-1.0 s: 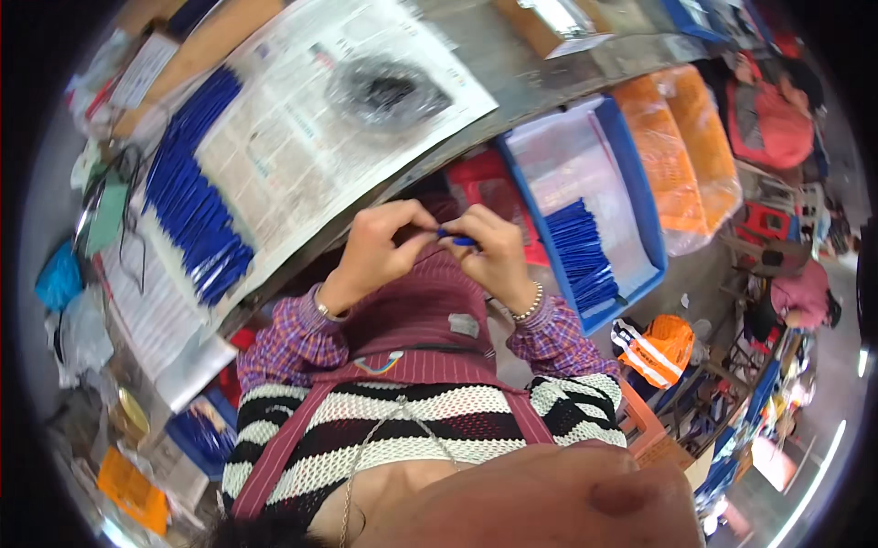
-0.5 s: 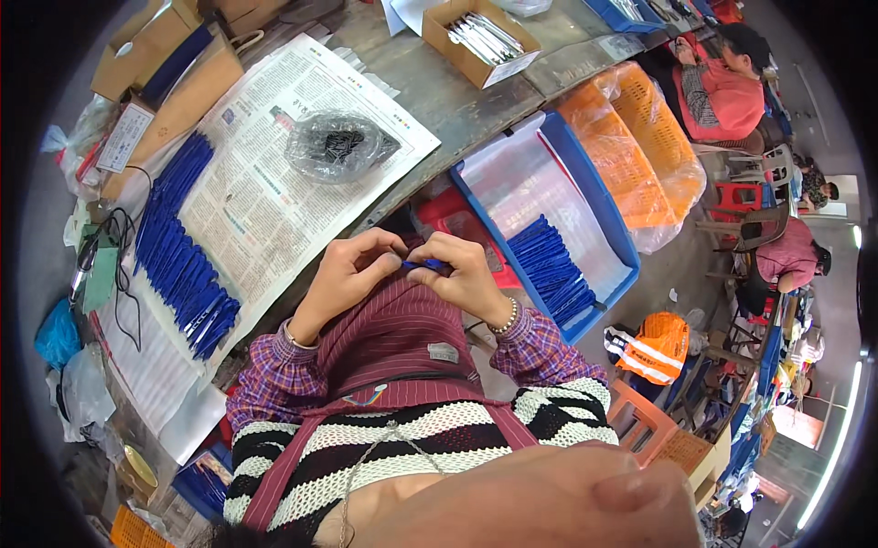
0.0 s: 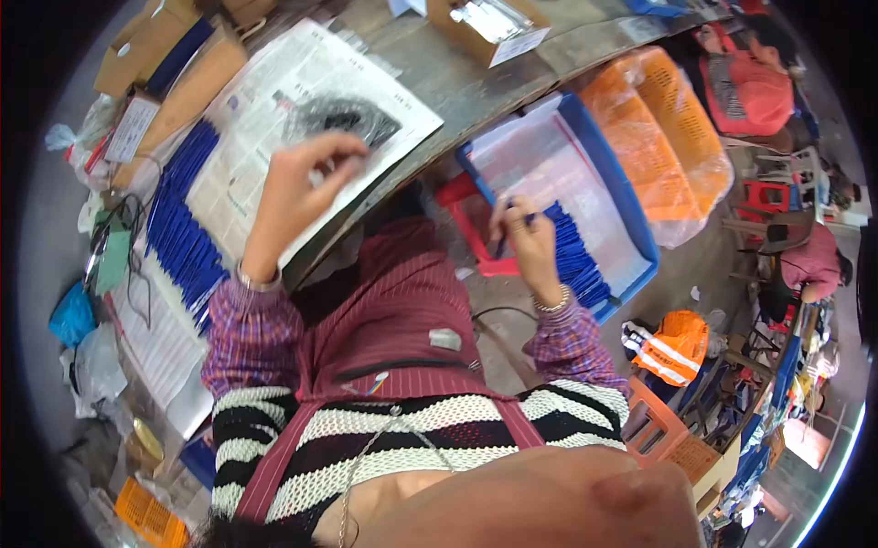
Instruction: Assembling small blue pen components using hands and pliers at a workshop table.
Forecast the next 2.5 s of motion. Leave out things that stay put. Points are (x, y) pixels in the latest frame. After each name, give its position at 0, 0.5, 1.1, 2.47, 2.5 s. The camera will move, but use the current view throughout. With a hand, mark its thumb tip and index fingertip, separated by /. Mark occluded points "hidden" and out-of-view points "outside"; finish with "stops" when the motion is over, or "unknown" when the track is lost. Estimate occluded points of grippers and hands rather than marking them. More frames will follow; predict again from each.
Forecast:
blue pen barrel: (505, 236) (558, 227) hidden hidden hidden
left hand: (354, 163)/(362, 150) (339, 135)/(344, 120) (337, 135)/(340, 121) (346, 232)/(349, 220) (348, 232)/(350, 221)
right hand: (507, 205)/(494, 226) (545, 224)/(546, 215) (542, 238)/(533, 228) (399, 246)/(397, 232) (396, 247)/(394, 232)

